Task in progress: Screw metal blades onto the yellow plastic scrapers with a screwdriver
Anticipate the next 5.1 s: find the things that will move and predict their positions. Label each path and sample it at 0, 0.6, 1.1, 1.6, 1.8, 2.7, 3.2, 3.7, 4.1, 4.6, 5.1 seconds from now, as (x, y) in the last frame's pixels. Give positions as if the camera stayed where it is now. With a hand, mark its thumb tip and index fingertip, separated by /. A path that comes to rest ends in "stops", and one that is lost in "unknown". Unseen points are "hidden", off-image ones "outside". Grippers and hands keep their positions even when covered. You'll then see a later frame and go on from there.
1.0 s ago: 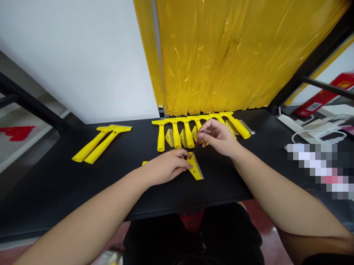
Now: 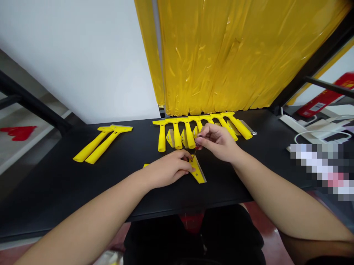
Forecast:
small screwdriver: (197, 146) (196, 146) (196, 146) (195, 146) (197, 142) (196, 144) (197, 143) (201, 144) (197, 147) (206, 138) (200, 140)
right hand: (195, 142)/(203, 140) (197, 141)/(195, 142) (193, 141)/(197, 138) (196, 140)/(199, 137) (200, 130)/(199, 133) (199, 129)/(199, 135) (199, 128)/(199, 137) (200, 127)/(197, 136) (196, 129)/(195, 138) (213, 110)/(209, 126) (201, 123)/(202, 133)

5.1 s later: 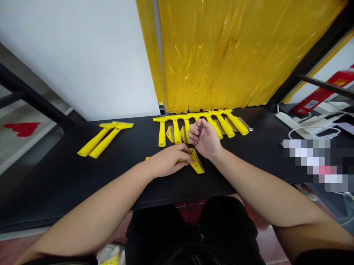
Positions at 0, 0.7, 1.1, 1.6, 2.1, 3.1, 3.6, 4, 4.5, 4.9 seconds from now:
small screwdriver: (197, 135) (196, 136) (205, 132) (194, 137) (191, 139) (197, 136) (198, 134) (198, 133) (197, 148) (209, 153)
left hand: (188, 164)/(194, 166) (187, 164)/(194, 166) (188, 165)/(190, 165) (187, 164)/(190, 165) (187, 165)/(190, 166) (186, 165)/(189, 167) (188, 162)/(188, 160) (186, 165)/(187, 160) (186, 165)/(191, 164) (185, 165)/(192, 164)
right hand: (199, 118)/(200, 128) (198, 119)/(200, 129) (212, 110)/(211, 122) (194, 121)/(195, 131) (192, 123)/(194, 132) (196, 117)/(193, 134) (202, 112)/(200, 127) (201, 115)/(200, 127) (197, 137)/(198, 144) (218, 136)/(216, 147)

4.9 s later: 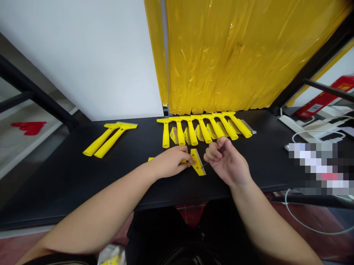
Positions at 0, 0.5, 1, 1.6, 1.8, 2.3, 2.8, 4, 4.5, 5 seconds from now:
small screwdriver: (215, 155) (208, 160) (211, 157) (209, 158) (206, 156) (208, 150) (211, 155) (212, 152) (209, 150) (206, 150)
right hand: (224, 138)/(221, 148) (213, 152)/(215, 155) (216, 149)/(210, 149) (217, 147)/(216, 151) (210, 143)/(206, 156) (210, 137)/(208, 150) (214, 142)/(209, 156) (215, 139)/(208, 155) (213, 141)/(207, 148) (212, 142)/(208, 149)

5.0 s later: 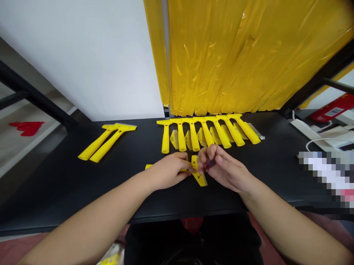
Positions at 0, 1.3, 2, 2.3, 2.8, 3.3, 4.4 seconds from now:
yellow plastic scraper: (184, 169) (184, 170) (184, 169) (184, 170) (184, 170) (182, 166) (176, 151)
small screwdriver: (209, 165) (213, 167) (212, 166) (215, 167) (212, 163) (226, 166) (204, 145)
left hand: (189, 174)/(195, 175) (189, 174)/(195, 176) (188, 174)/(195, 175) (189, 174)/(194, 175) (189, 174)/(195, 175) (189, 170)/(196, 168) (184, 159)/(190, 158)
right hand: (218, 156)/(212, 163) (218, 157)/(216, 178) (220, 159)/(215, 167) (222, 155)/(214, 166) (219, 161)/(212, 163) (214, 139)/(218, 147) (190, 147)/(191, 147)

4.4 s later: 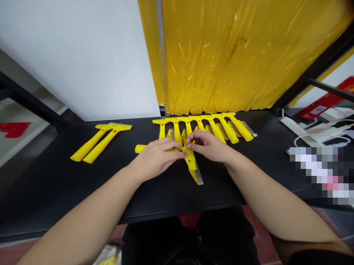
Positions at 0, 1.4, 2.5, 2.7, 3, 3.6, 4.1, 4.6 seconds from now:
yellow plastic scraper: (173, 149) (170, 147) (162, 137) (164, 138) stops
small screwdriver: (200, 143) (199, 147) (198, 161) stops
left hand: (181, 157)/(187, 156) (179, 150)/(181, 151) (166, 138)/(168, 134) (167, 140)/(169, 136) (167, 140)/(170, 137) stops
right hand: (186, 145)/(187, 145) (188, 158)/(188, 141) (193, 171)/(191, 169) (193, 172)/(187, 162) (194, 174)/(189, 164) (194, 176)/(190, 165) (195, 176)/(190, 166) (195, 177)/(192, 166)

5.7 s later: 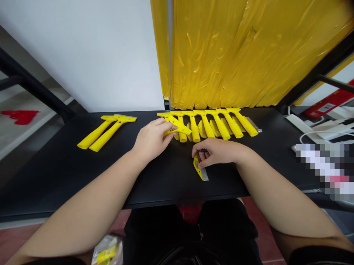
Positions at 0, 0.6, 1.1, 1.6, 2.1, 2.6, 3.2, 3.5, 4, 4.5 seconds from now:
yellow plastic scraper: (170, 131) (170, 131) (172, 131) (184, 142) (221, 113) (219, 114) (217, 116) stops
metal blade with yellow clamp plate: (201, 169) (201, 169) (202, 168) (202, 168) (204, 170) (193, 167) (151, 148) (155, 135) (158, 131) (158, 131)
left hand: (173, 133)/(175, 130) (173, 133)/(175, 130) (177, 134)/(178, 130) (193, 128)/(186, 129) (207, 169)/(206, 161) (195, 168)/(194, 163) (154, 149)/(154, 148) (158, 137)/(158, 135) (154, 130)/(155, 127) (145, 157)/(149, 157)
right hand: (199, 169)/(194, 160) (200, 168)/(198, 162) (197, 159)/(199, 154) (181, 153)/(181, 141) (217, 117)/(221, 115) (215, 120)/(219, 116) (214, 121)/(216, 118) stops

